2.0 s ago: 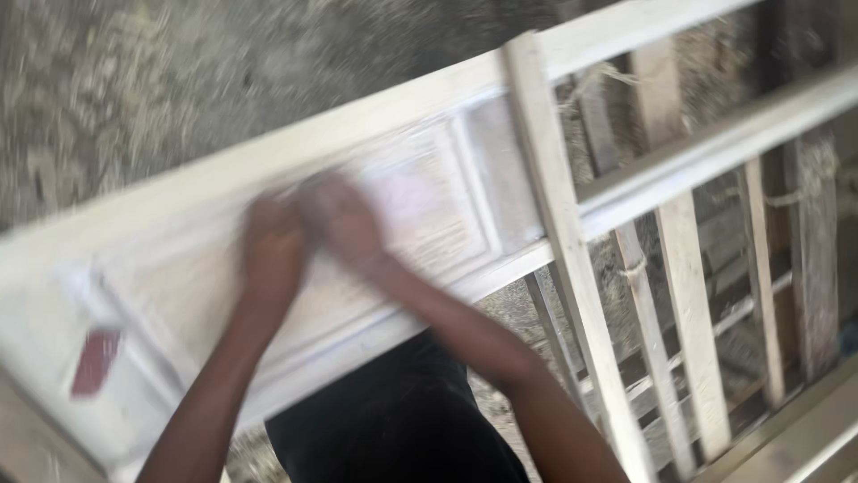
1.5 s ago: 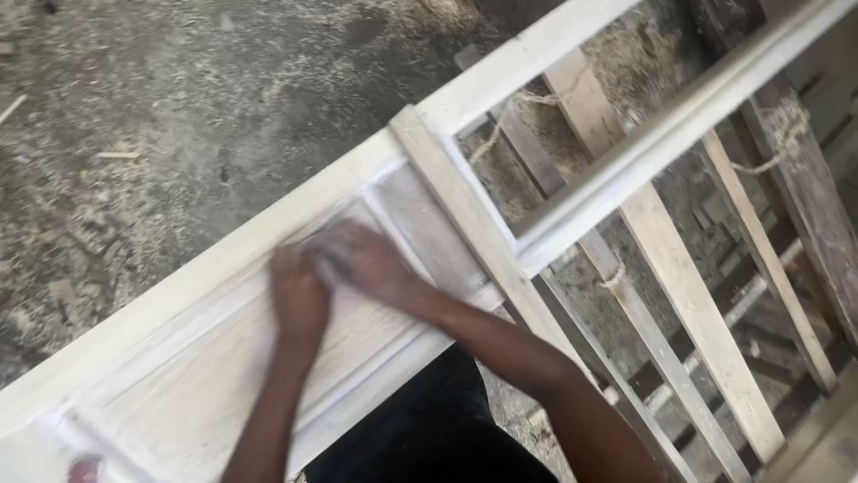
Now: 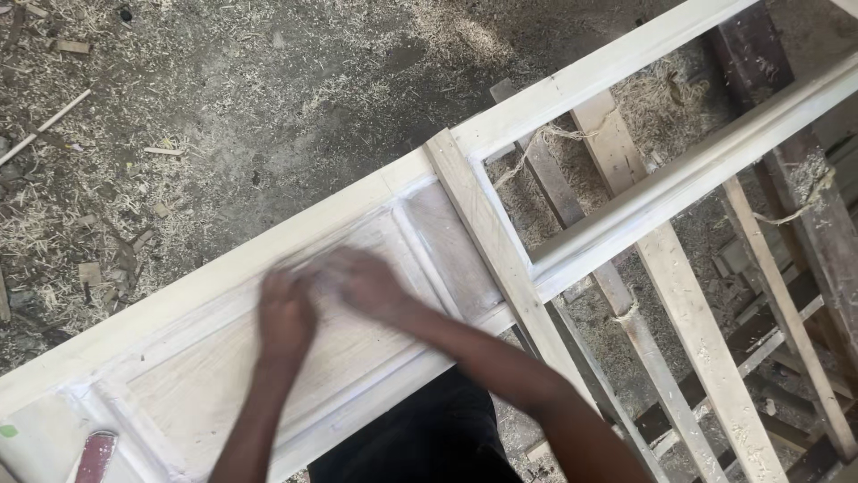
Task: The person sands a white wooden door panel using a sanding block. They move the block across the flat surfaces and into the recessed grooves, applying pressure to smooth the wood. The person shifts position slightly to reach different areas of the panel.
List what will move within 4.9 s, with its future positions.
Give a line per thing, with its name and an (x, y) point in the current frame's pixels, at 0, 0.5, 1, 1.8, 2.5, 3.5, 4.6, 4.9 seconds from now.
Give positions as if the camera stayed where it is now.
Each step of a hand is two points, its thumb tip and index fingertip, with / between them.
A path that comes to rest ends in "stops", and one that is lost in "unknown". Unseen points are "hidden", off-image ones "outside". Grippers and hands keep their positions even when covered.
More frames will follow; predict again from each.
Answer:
small maroon sandpaper piece: (94, 457) (94, 457) (94, 457) (94, 457) (94, 457) (94, 457) (251, 333) (357, 322)
dusty folded sanding block: (315, 270) (152, 362) (310, 270) (293, 283) (355, 252) (119, 373) (431, 259) (337, 272)
left hand: (300, 293)/(310, 276) (147, 398)/(146, 372) (326, 289)/(328, 275) (288, 314)/(290, 292) (341, 285)/(343, 263) (153, 384)/(152, 369) (235, 373)/(240, 362) (297, 378)/(268, 364)
right hand: (340, 281)/(315, 273) (179, 383)/(150, 365) (303, 273)/(281, 272) (308, 294)/(288, 290) (362, 265)/(339, 255) (151, 380)/(133, 365) (439, 274)/(435, 258) (341, 275)/(327, 268)

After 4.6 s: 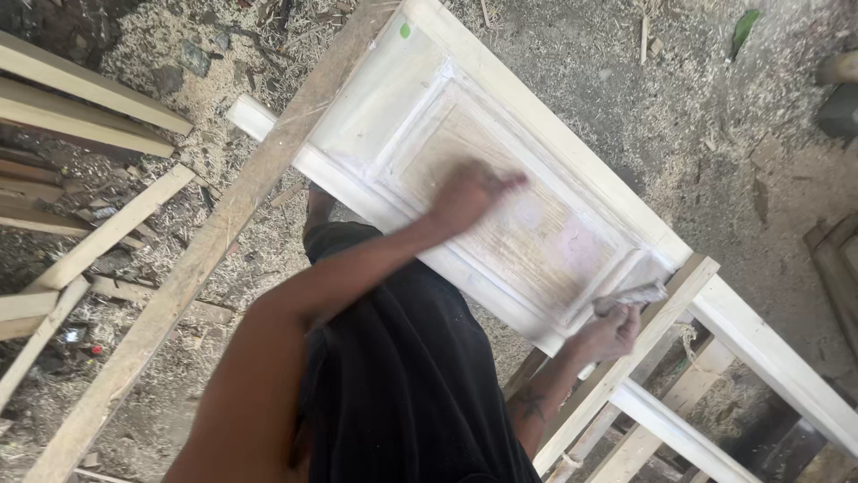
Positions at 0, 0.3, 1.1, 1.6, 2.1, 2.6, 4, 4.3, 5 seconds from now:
small maroon sandpaper piece: (509, 184) (540, 259) stops
dusty folded sanding block: (630, 298) (615, 238) (390, 168) (416, 154) (426, 154) (409, 158) (406, 148) (420, 126) (404, 152)
left hand: (508, 191)/(508, 190) (515, 238)/(529, 214) (403, 194)/(394, 182) (431, 179)/(421, 167) (437, 178)/(432, 173) (428, 181)/(419, 168) (417, 181)/(406, 161) (426, 168)/(416, 149) (415, 185)/(407, 163)
right hand: (622, 309)/(631, 300) (612, 241)/(616, 230) (414, 179)/(393, 165) (426, 166)/(413, 150) (417, 167)/(416, 154) (417, 165)/(407, 151) (428, 148)/(416, 148) (441, 138)/(426, 134) (432, 163)/(414, 146)

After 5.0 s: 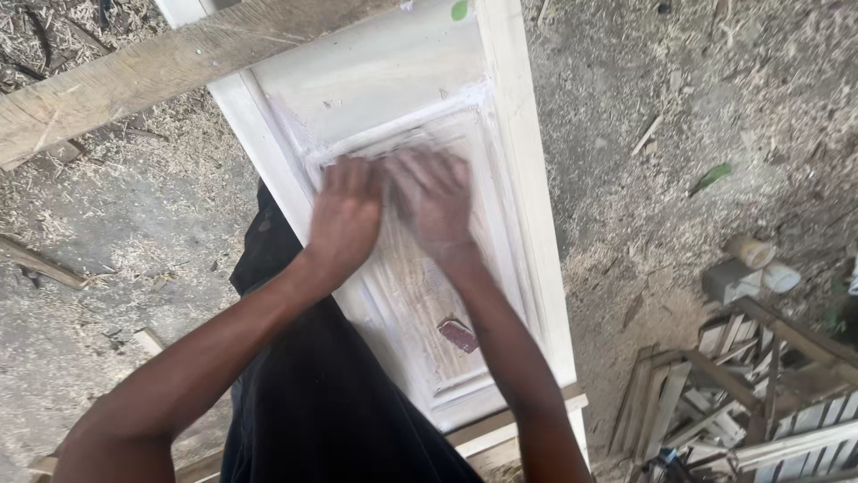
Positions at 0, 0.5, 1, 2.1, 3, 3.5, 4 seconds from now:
dusty folded sanding block: (385, 158) (404, 152) (422, 150) (409, 158) (414, 132) (423, 116) (415, 126)
left hand: (375, 204)/(381, 172) (389, 197)/(391, 167) (403, 193)/(402, 170) (441, 2)/outside outside/(401, 1) outside outside/(395, 7)
right hand: (409, 188)/(400, 161) (411, 174)/(399, 149) (419, 169)/(411, 149) (392, 162)/(420, 153) (375, 124)/(420, 131) (369, 74)/(443, 112) (352, 83)/(434, 123)

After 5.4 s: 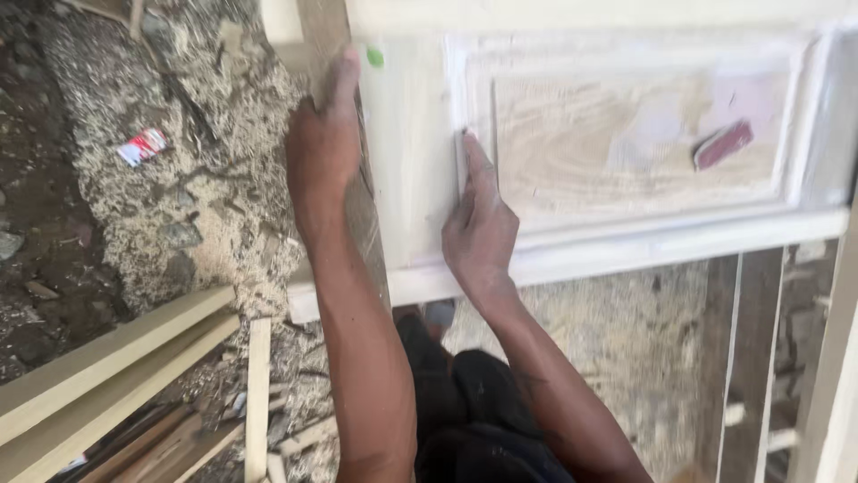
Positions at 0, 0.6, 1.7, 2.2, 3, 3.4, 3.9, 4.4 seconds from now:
dusty folded sanding block: (469, 168) (458, 121) (474, 165) (465, 163) (468, 178) (466, 166) (470, 127) (459, 104)
left hand: (347, 56)/(337, 109) (345, 50)/(327, 97) (333, 51)/(349, 110) (338, 53)/(340, 106) (335, 53)/(350, 117) (348, 52)/(350, 66) (352, 45)/(326, 95) (331, 41)/(341, 80)
right hand: (475, 158)/(477, 102) (426, 148)/(454, 90) (467, 145)/(485, 120) (462, 121)/(477, 141) (465, 121)/(475, 132) (466, 125)/(473, 142) (444, 147)/(475, 89) (399, 146)/(467, 71)

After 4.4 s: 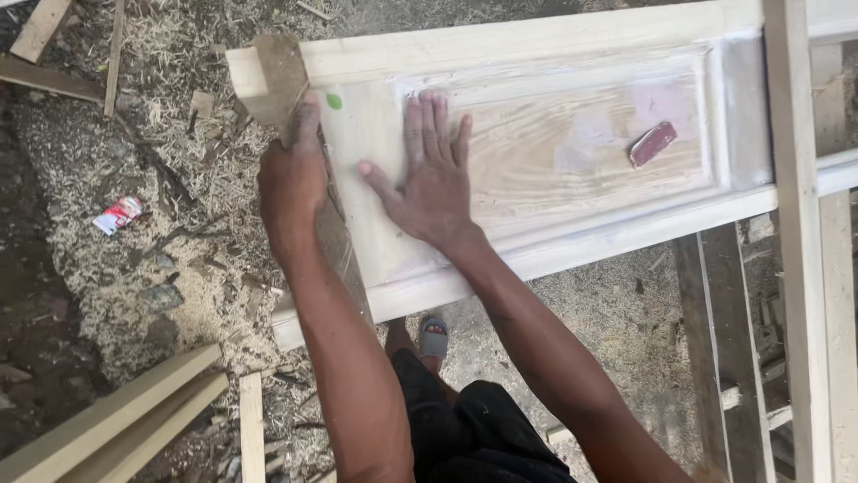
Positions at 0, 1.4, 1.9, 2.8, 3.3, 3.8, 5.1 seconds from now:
dusty folded sanding block: (417, 134) (412, 139) (433, 161) (431, 160) (427, 129) (439, 195) (441, 191)
left hand: (300, 89)/(311, 125) (315, 98)/(307, 147) (314, 90)/(309, 138) (315, 98)/(327, 146) (316, 95)/(325, 138) (308, 86)/(316, 132) (303, 103)/(310, 130)
right hand: (367, 175)/(421, 107) (384, 165)/(415, 114) (397, 185)/(433, 127) (392, 212)/(430, 138) (398, 203)/(432, 132) (405, 223)/(438, 153) (439, 167)/(436, 137)

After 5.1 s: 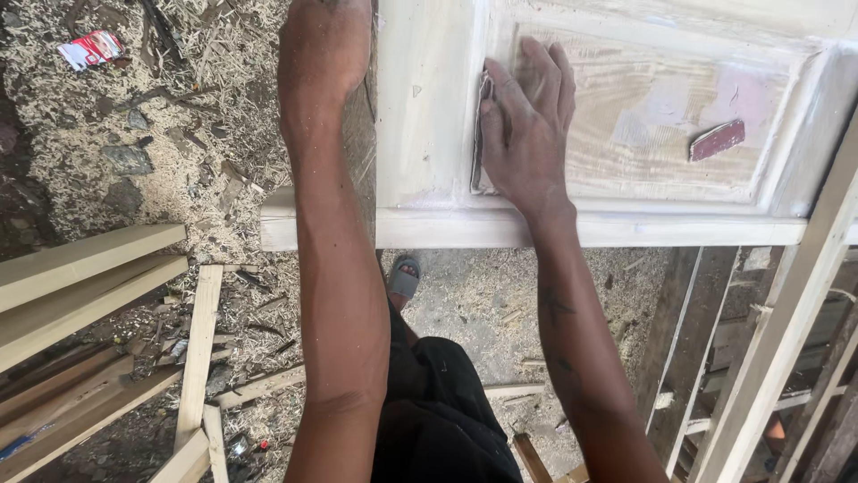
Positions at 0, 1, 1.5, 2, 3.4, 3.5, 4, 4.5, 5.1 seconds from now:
dusty folded sanding block: (483, 131) (472, 137) (468, 147) (473, 98) (480, 51) (467, 146) (465, 140) (473, 60) (473, 125)
left hand: outside/(351, 13) outside/(329, 11) outside/(344, 22) outside/(357, 42) outside/(361, 36) outside/(363, 36) outside/(345, 41) outside/(344, 33) outside/(338, 26)
right hand: (490, 102)/(497, 66) (479, 66)/(486, 76) (475, 83)/(481, 90) (481, 37)/(488, 49) (487, 46)/(489, 26) (479, 90)/(481, 71) (480, 106)/(477, 82) (491, 40)/(477, 14) (483, 85)/(480, 60)

